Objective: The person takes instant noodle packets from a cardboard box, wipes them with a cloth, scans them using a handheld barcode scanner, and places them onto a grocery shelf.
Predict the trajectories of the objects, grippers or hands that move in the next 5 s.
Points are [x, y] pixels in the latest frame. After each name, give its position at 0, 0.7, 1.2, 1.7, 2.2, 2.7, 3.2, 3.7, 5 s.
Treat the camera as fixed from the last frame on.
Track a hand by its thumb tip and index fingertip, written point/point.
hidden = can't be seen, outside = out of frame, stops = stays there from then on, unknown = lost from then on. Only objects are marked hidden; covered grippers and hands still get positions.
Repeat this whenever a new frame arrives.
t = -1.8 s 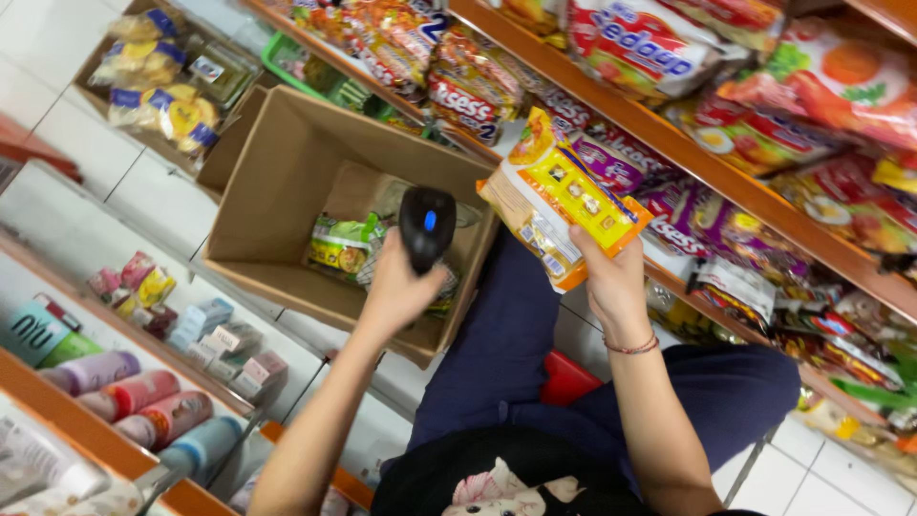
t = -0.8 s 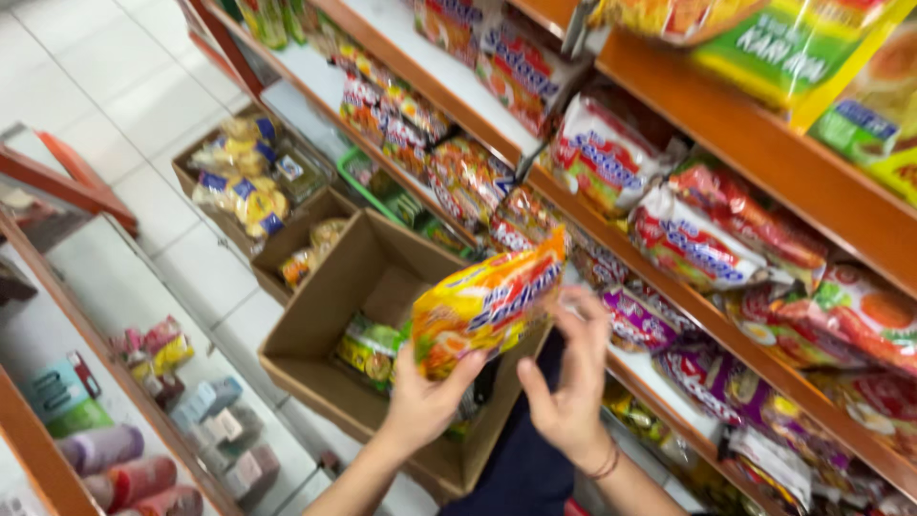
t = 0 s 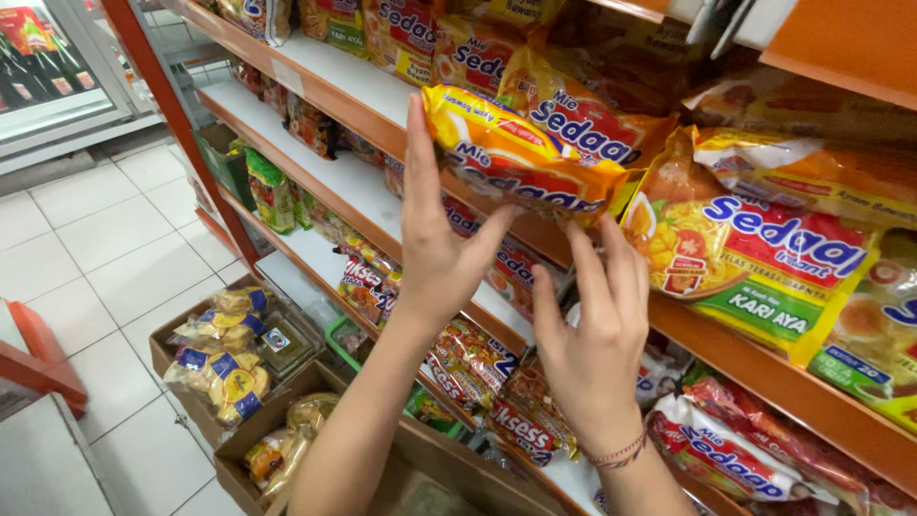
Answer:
yellow-orange Sedaap noodle packet: [523, 158] [585, 152] [562, 184] hidden hidden hidden hidden hidden hidden
large open cardboard box: [444, 480] [444, 480] [444, 480] outside outside outside outside outside outside
pale green cloth: [433, 512] [433, 512] [433, 512] [433, 512] outside outside outside outside outside
left hand: [515, 205]/[414, 112] [550, 204]/[556, 112] [465, 378]/[471, 307] outside outside outside outside outside outside
right hand: [540, 270]/[577, 226] [529, 254]/[573, 200] [489, 474]/[488, 418] outside outside outside unknown

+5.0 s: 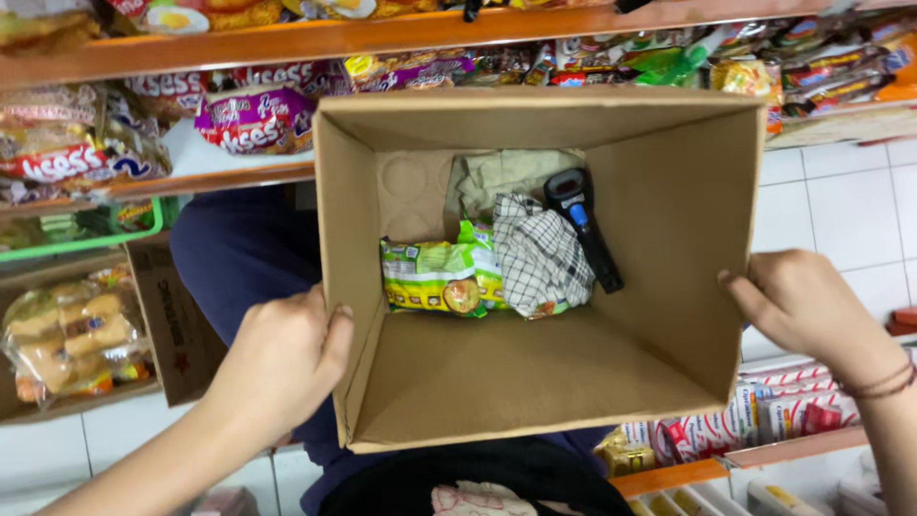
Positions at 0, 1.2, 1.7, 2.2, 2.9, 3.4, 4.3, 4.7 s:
black handheld barcode scanner: [582, 226] [538, 205] [520, 224] [539, 225] [552, 237] [515, 334] stops
large open cardboard box: [530, 265] [468, 246] [449, 254] [469, 268] stops
pale green cloth: [509, 178] [461, 157] [440, 182] [485, 187] [493, 182] [461, 248] [436, 273] [409, 297]
black-and-white checkered cloth: [540, 258] [502, 250] [506, 281] stops
green Sedaap noodle packet: [441, 275] [410, 265] [410, 319] stops
left hand: [342, 310]/[325, 321] [294, 271]/[285, 289] [276, 258]/[242, 197] [465, 213]/[460, 194] [482, 199]/[484, 193] [409, 248]/[423, 218] [400, 286]/[396, 274] [378, 284]/[383, 260]
right hand: [719, 278]/[764, 300] [633, 248]/[647, 257] [619, 237]/[641, 255] [523, 196]/[553, 202] [523, 181]/[548, 182] [479, 224]/[467, 229] [436, 260]/[434, 236] [448, 322]/[431, 275]

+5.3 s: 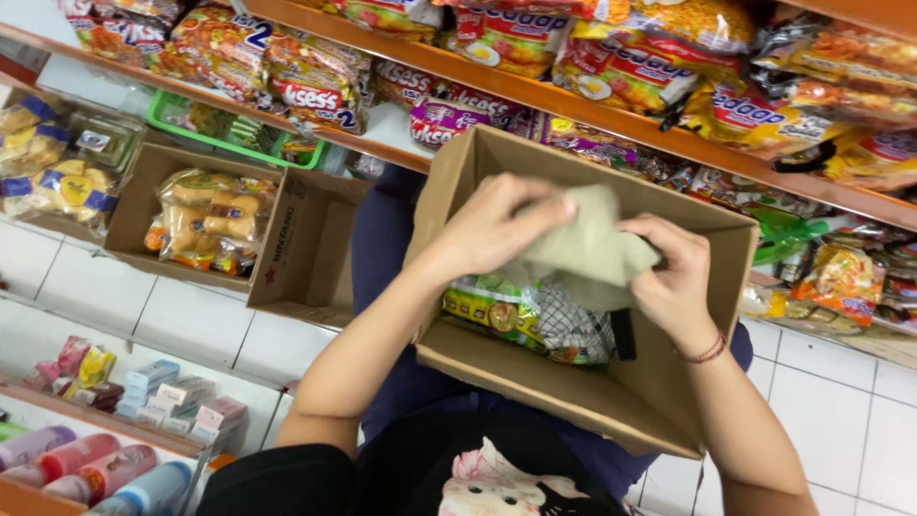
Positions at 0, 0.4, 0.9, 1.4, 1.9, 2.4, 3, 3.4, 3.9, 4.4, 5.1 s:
pale green cloth: [590, 247] [563, 265] [559, 240] [591, 279] [547, 247] [552, 238] [570, 267] [541, 250] [486, 230] [486, 237] [530, 201]
green Sedaap noodle packet: [491, 308] [491, 308] [491, 308] [491, 308] [491, 308] [491, 308] [491, 308] [491, 308] [502, 308] [507, 320] [565, 255]
left hand: [567, 209]/[564, 210] [543, 220]/[566, 253] [501, 234]/[530, 253] [578, 278]/[586, 274] [498, 233]/[516, 247] [475, 230]/[485, 212] [552, 257]/[570, 254] [520, 232]/[543, 217] [483, 226]/[487, 208] [477, 229]/[489, 217] [541, 285]/[549, 211]
right hand: [626, 257]/[614, 235] [628, 218]/[613, 197] [616, 224]/[597, 216] [602, 219]/[605, 179] [631, 229]/[611, 227] [662, 227]/[672, 222] [592, 231]/[608, 225] [570, 236]/[585, 219] [513, 276]/[498, 254] [497, 231]/[476, 226] [580, 228]/[564, 195]

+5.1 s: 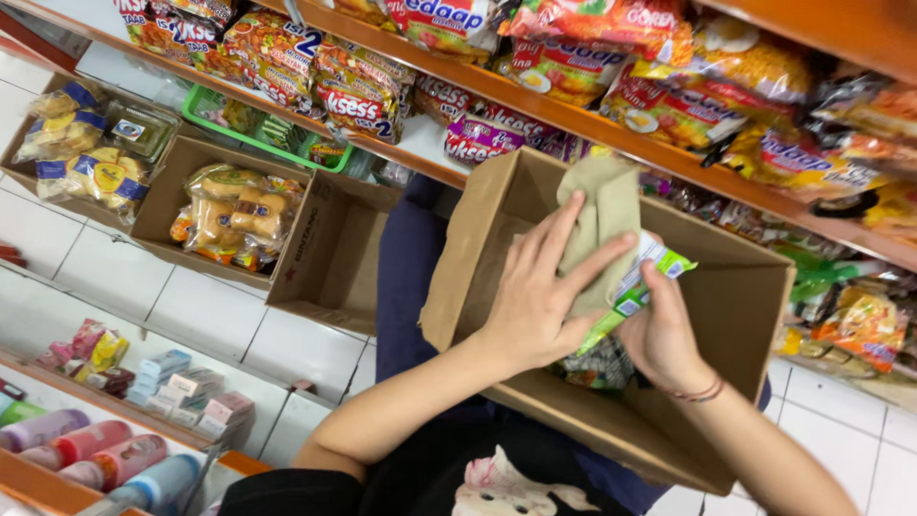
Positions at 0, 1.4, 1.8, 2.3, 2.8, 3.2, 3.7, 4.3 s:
pale green cloth: [602, 229] [655, 259] [554, 302] [604, 284] [650, 288] [640, 223] [642, 308] [578, 266]
green Sedaap noodle packet: [638, 287] [754, 258] outside [913, 322] [828, 301] [773, 316] [890, 269] [879, 288]
left hand: [604, 313]/[624, 242] [657, 341]/[716, 289] [551, 323]/[560, 276] [632, 338]/[648, 293] [636, 379]/[684, 318] [677, 281]/[681, 207] [621, 338]/[664, 330] [620, 319]/[612, 270]
right hand: [647, 258]/[627, 223] [718, 262]/[656, 233] [896, 262]/[795, 197] [764, 278]/[720, 213] [712, 276]/[666, 243] [714, 274]/[645, 244] outside/[857, 211] [837, 302]/[827, 267]

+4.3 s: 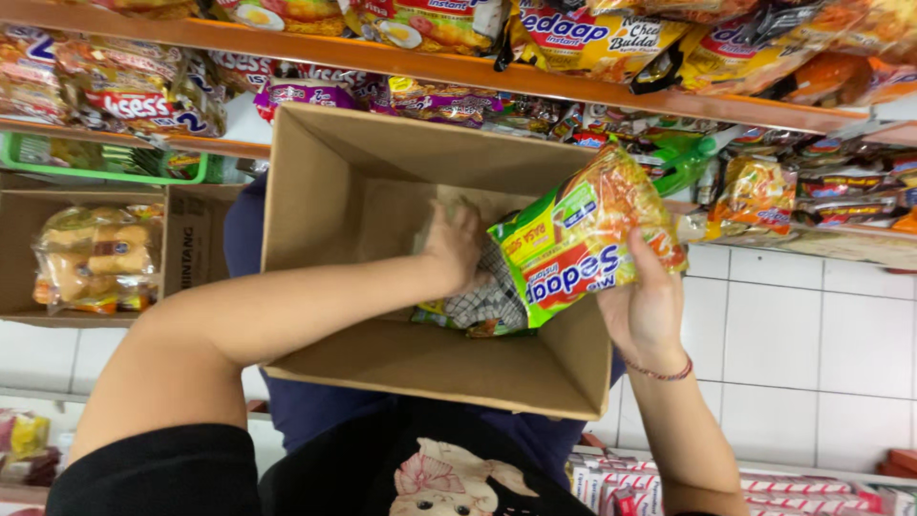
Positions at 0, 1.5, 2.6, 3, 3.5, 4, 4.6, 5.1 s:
black handheld barcode scanner: [493, 383] [493, 383] [493, 383] [493, 383] [493, 383] [493, 383] [493, 383] [541, 279]
black-and-white checkered cloth: [487, 294] [491, 317] [305, 359] [314, 372] [413, 436] [453, 419] [430, 302] [421, 359]
green Sedaap noodle packet: [587, 236] [501, 187] [499, 264] [486, 248] [471, 219] [509, 201] [651, 239] [685, 282]
left hand: [488, 285]/[474, 235] [451, 330]/[479, 285] [373, 366]/[384, 285] [405, 378]/[402, 329] [425, 431]/[462, 397] [469, 340]/[511, 318] [416, 306]/[457, 269] [542, 285]/[520, 282]
right hand: [635, 231]/[627, 194] [555, 247]/[488, 209] [596, 238]/[549, 175] [558, 247]/[493, 208] [516, 258]/[465, 243] [555, 225]/[491, 202] [699, 283]/[699, 196] [754, 325]/[707, 268]

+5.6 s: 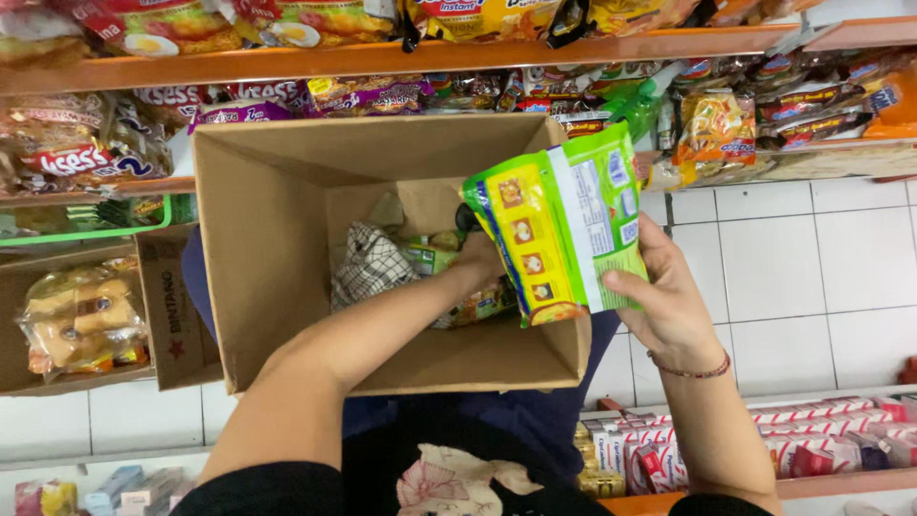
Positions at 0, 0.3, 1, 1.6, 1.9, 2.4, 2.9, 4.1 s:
black handheld barcode scanner: [473, 226] [487, 201] [317, 176] [283, 169] [285, 158] [254, 151] [374, 245] [378, 199]
green Sedaap noodle packet: [562, 226] [518, 276] [481, 265] [455, 264] [450, 272] [447, 275] [520, 223] [558, 199]
left hand: [534, 250]/[510, 247] [522, 218]/[536, 232] [365, 229]/[359, 177] [355, 227]/[337, 215] [352, 218]/[339, 202] [339, 208]/[309, 167] [380, 309]/[372, 285] [384, 253]/[375, 217]
right hand: [603, 281]/[600, 217] [569, 299]/[594, 240] [517, 254]/[521, 222] [516, 238]/[511, 223] [511, 245]/[509, 230] [505, 242]/[497, 229] [572, 220]/[567, 208] [626, 222]/[620, 208]

